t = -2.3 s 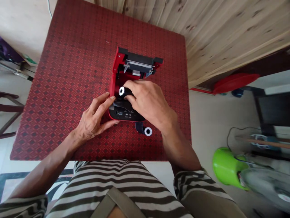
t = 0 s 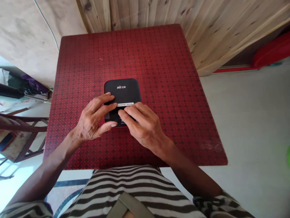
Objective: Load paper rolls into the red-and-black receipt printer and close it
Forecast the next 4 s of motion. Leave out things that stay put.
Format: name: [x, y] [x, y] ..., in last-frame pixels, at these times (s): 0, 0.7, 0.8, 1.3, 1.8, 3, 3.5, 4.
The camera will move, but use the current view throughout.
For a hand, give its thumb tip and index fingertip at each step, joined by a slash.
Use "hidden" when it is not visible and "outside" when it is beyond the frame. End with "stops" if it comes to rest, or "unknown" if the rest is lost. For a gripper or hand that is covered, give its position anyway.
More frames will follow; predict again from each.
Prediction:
black paper roll with white end: [120, 102] [120, 102] [120, 102] [120, 102] [120, 102] [120, 102] [120, 100] [165, 80]
left hand: [115, 126]/[118, 105] [118, 134]/[114, 106] [117, 134]/[108, 107] [116, 129]/[108, 112] stops
right hand: [124, 114]/[119, 116] [153, 93]/[144, 91] [147, 94]/[142, 94] [139, 100]/[132, 100] [137, 101]/[132, 100] [128, 101]/[124, 101] [118, 100]/[116, 101] [152, 88]/[158, 81]

